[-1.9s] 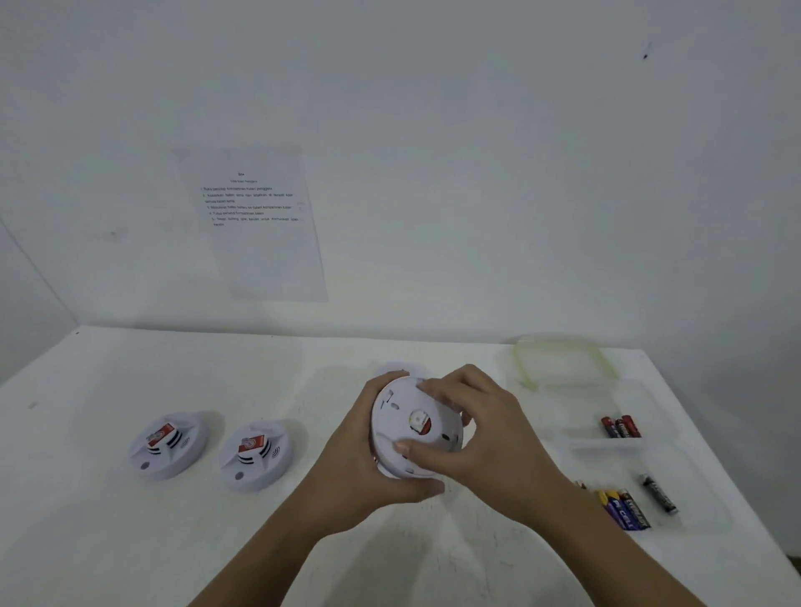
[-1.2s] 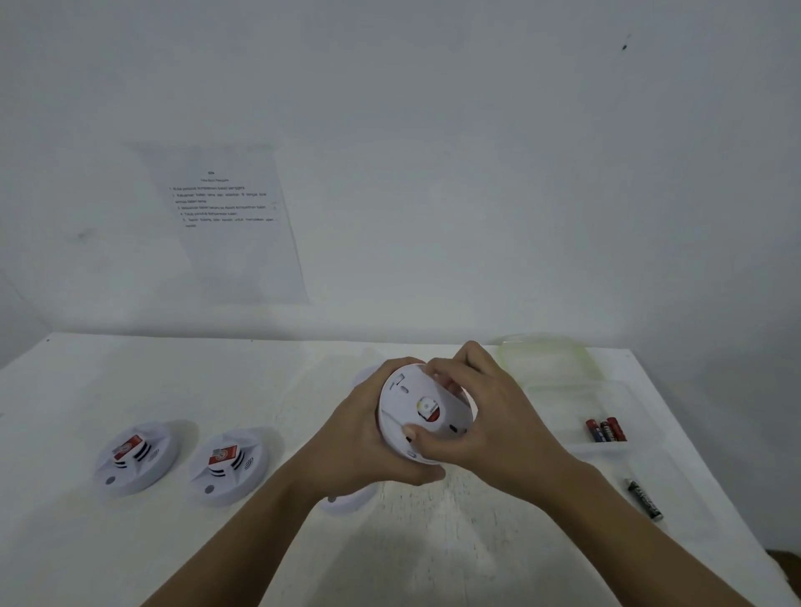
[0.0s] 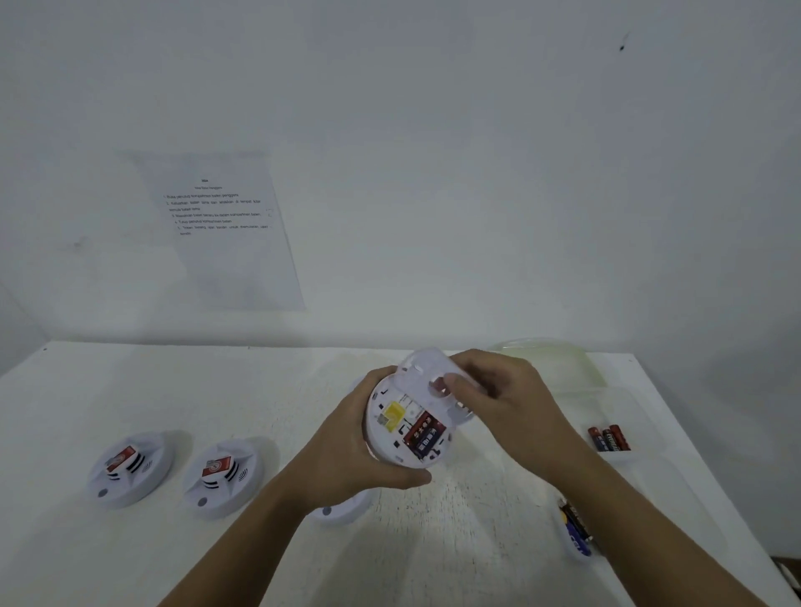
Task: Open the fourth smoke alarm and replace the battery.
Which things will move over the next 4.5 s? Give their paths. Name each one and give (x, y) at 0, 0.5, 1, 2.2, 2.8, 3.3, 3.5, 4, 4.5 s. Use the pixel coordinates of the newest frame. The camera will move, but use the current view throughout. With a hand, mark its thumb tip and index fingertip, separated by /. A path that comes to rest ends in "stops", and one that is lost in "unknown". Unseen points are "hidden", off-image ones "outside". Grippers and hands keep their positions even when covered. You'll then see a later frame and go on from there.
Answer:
white round smoke alarm: (409, 423) (386, 435) (415, 450) (531, 442) (555, 439) (563, 440) (564, 439) (554, 457) (555, 443)
white alarm back plate: (437, 384) (476, 442) (462, 503) (517, 528) stops
blue battery with red tip: (429, 439) (408, 451) (437, 467) (566, 463) (582, 456) (601, 456) (651, 445) hidden hidden
red battery: (419, 432) (398, 443) (426, 457) (545, 450) (566, 446) (575, 446) (575, 446) (565, 465) (566, 451)
left hand: (427, 470)/(414, 375) (407, 489)/(389, 391) (430, 507)/(416, 406) (557, 502)/(530, 399) (578, 495)/(554, 397) (586, 498)/(564, 399) (589, 499)/(564, 397) (581, 519)/(553, 418) (580, 500)/(553, 400)
right hand: (445, 375)/(435, 379) (483, 429)/(475, 417) (481, 491)/(471, 484) (557, 448)/(563, 439) (566, 447)/(588, 440) (594, 438)/(596, 427) (643, 431)/(653, 426) (634, 493)/(628, 496) (567, 472)/(565, 429)

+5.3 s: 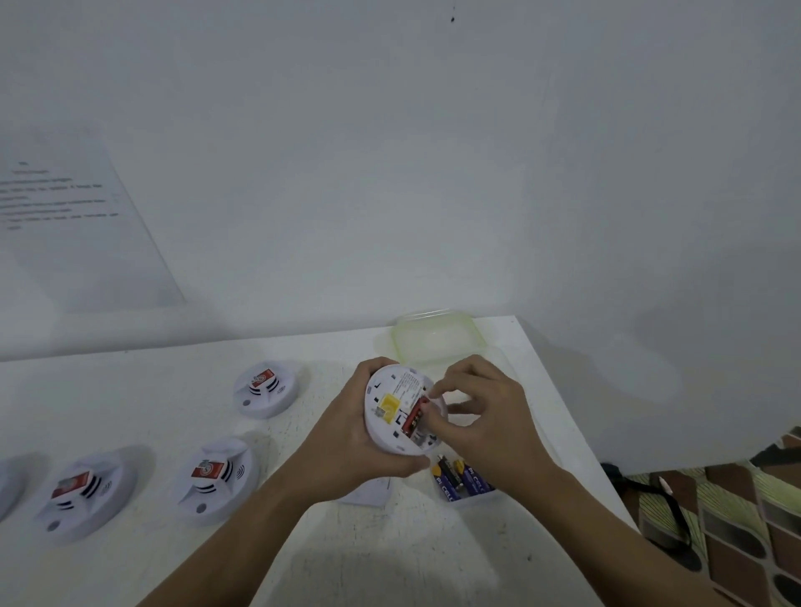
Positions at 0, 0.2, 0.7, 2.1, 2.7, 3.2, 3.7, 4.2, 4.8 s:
white round smoke alarm: (404, 409) (397, 398) (400, 404) (395, 392) (383, 398) (389, 395) (387, 371) (381, 371) (372, 380)
red battery: (414, 415) (408, 404) (410, 413) (408, 405) (477, 428) (489, 471) stops
blue battery with red tip: hidden hidden hidden hidden hidden hidden hidden (456, 345) (404, 354)
left hand: (424, 459)/(406, 371) (417, 448)/(398, 361) (420, 451)/(399, 366) (414, 440)/(400, 358) (404, 451)/(388, 356) (409, 444)/(392, 357) (405, 415)/(388, 337) (400, 411)/(383, 338) (395, 427)/(370, 342)
right hand: (424, 406)/(428, 394) (417, 408)/(425, 388) (410, 395)/(424, 393) (413, 409)/(405, 392) (471, 403)/(470, 409) (473, 386)/(478, 399) (478, 383)/(474, 373) (455, 340)/(454, 332) (408, 344)/(412, 334)

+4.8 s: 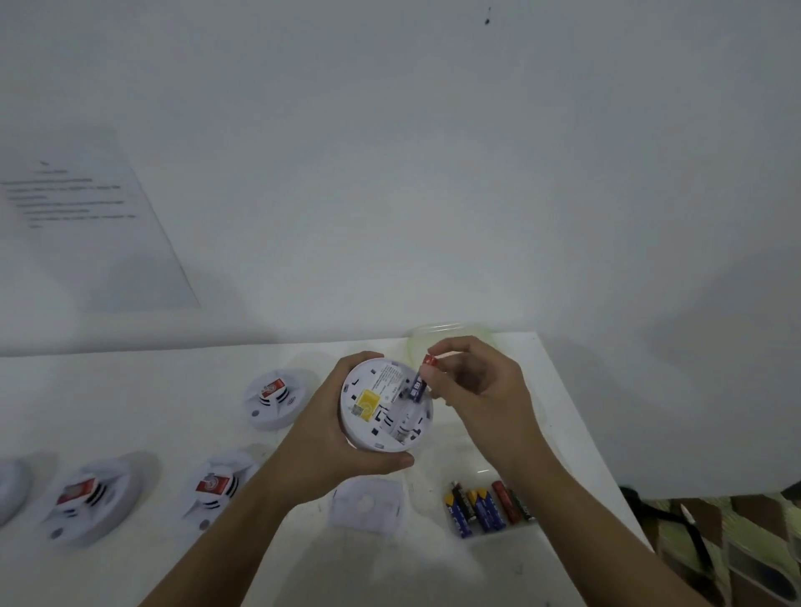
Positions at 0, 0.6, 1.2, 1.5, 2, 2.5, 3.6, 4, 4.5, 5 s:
white round smoke alarm: (386, 405) (371, 419) (379, 415) (383, 415) (394, 402) (388, 389) (377, 420) (385, 423) (386, 424) (304, 428)
blue battery with red tip: (422, 378) (412, 409) (404, 430) (403, 430) (413, 414) (407, 401) hidden hidden (409, 438) (328, 441)
black battery: hidden hidden hidden hidden hidden (479, 393) (385, 439) (397, 435) (398, 433) (313, 438)
left hand: (408, 458)/(386, 364) (400, 476)/(368, 373) (408, 467)/(378, 371) (404, 468)/(387, 376) (415, 451)/(394, 363) (409, 436)/(388, 354) (403, 472)/(383, 383) (406, 478)/(389, 382) (404, 480)/(390, 377) (336, 483)/(305, 382)
right hand: (426, 369)/(431, 359) (416, 401)/(429, 396) (404, 414)/(418, 418) (417, 407)/(411, 423) (507, 409)/(507, 403) (470, 406)/(472, 402) (396, 437)/(388, 422) (391, 448)/(402, 423) (388, 453)/(411, 393) (376, 408)/(376, 416)

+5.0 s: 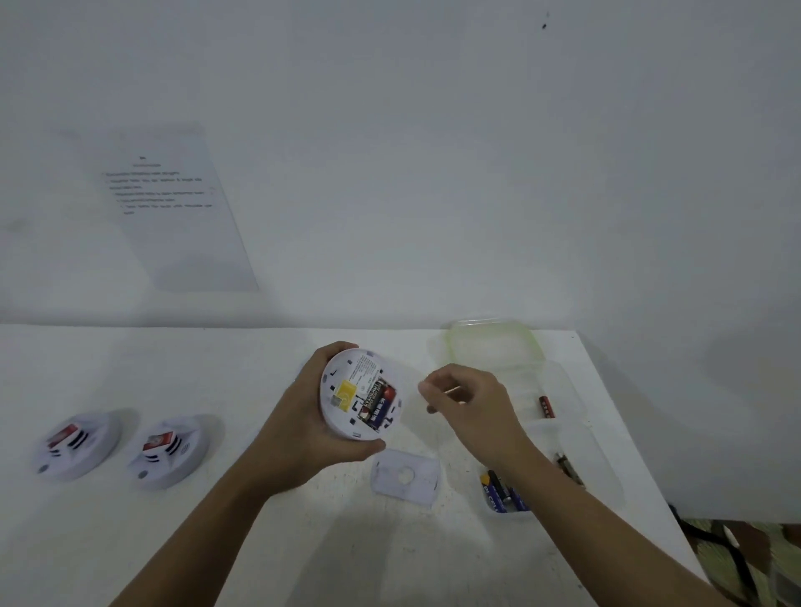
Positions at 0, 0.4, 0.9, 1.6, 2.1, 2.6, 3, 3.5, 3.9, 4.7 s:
white round smoke alarm: (360, 394) (329, 417) (335, 403) (371, 401) (373, 392) (373, 391) (369, 384) (376, 377) (375, 377) (368, 371)
white alarm back plate: (405, 476) (400, 473) (413, 410) (390, 383) (385, 388) (381, 386) (376, 380) (380, 372) (380, 372) (373, 365)
blue battery with red tip: (380, 407) (350, 429) (357, 416) (393, 419) hidden hidden hidden hidden hidden hidden
black battery: (372, 399) (340, 422) (347, 409) (381, 413) hidden hidden hidden hidden hidden hidden
left hand: (387, 444)/(361, 355) (351, 464)/(330, 370) (358, 453)/(339, 361) (392, 450)/(382, 366) (390, 441)/(380, 358) (387, 439)/(380, 357) (391, 424)/(389, 351) (385, 418)/(376, 345) (393, 418)/(376, 336) (391, 414)/(364, 330)
right hand: (423, 383)/(422, 391) (392, 487)/(411, 454) (415, 404)/(425, 417) (395, 392)/(378, 367) (377, 403)/(374, 373) (366, 403)/(369, 376) (364, 396)/(362, 368) (364, 392)/(374, 358) (374, 399)/(384, 346) (361, 391)/(384, 342)

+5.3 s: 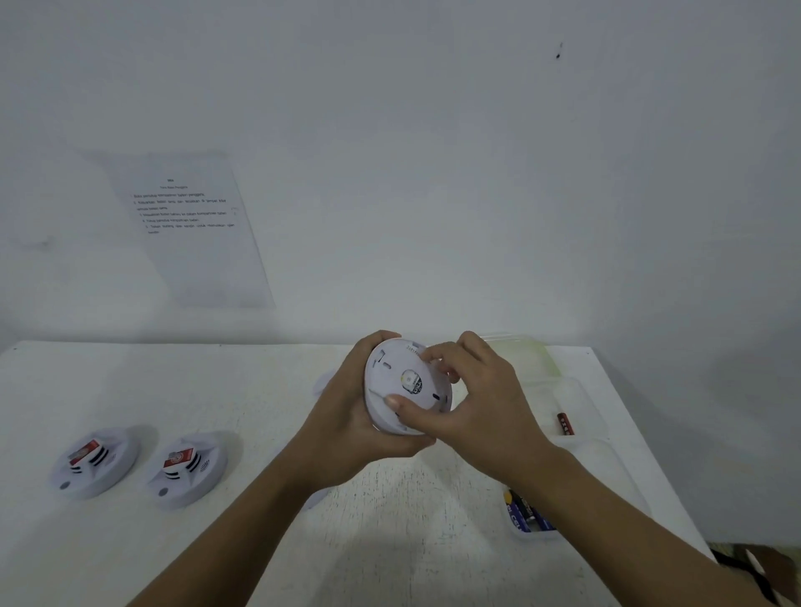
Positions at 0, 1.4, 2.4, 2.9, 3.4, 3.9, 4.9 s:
right hand: (391, 401)/(414, 357) (398, 396)/(406, 362) (404, 406)/(420, 367) (409, 395)/(410, 360) (399, 394)/(402, 357) (394, 396)/(400, 357) (401, 393)/(414, 352)

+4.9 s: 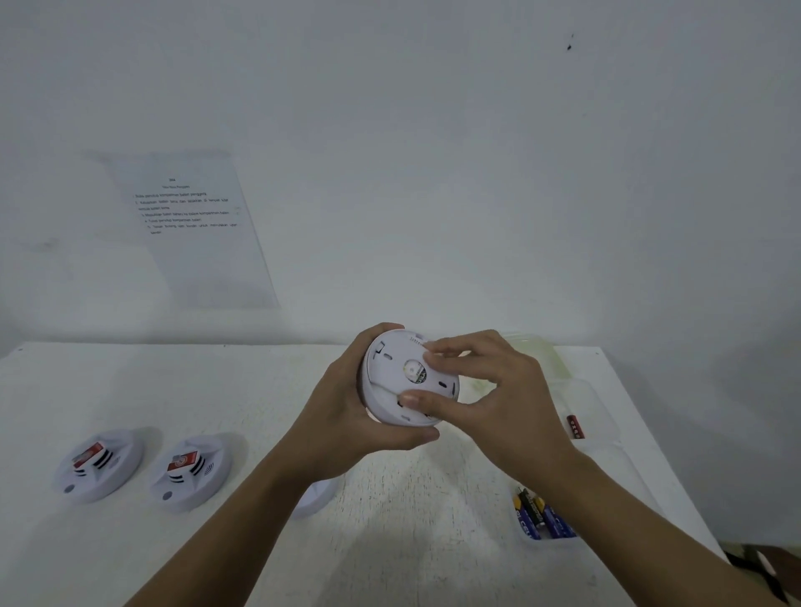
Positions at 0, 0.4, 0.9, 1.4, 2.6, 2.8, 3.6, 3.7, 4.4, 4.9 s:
white round smoke alarm: (408, 379) (409, 374) (408, 375) (408, 372) (425, 394) (425, 390) (422, 387) (425, 391) (423, 401) (414, 383)
white alarm back plate: (414, 372) (415, 367) (413, 369) (413, 366) (430, 389) (431, 385) (429, 382) (432, 386) (430, 399) (421, 378)
left hand: (429, 422)/(406, 334) (427, 417)/(399, 328) (432, 420)/(401, 328) (427, 414)/(397, 330) (457, 437)/(441, 353) (454, 431)/(435, 351) (443, 424)/(418, 336) (428, 432)/(416, 348) (434, 438)/(429, 353) (438, 423)/(412, 332)
right hand: (408, 400)/(422, 356) (409, 395)/(430, 353) (407, 397)/(427, 361) (417, 402)/(428, 362) (402, 394)/(419, 369) (408, 396)/(419, 364) (408, 403)/(427, 349) (408, 405)/(424, 351) (411, 432)/(423, 378) (412, 406)/(424, 357)

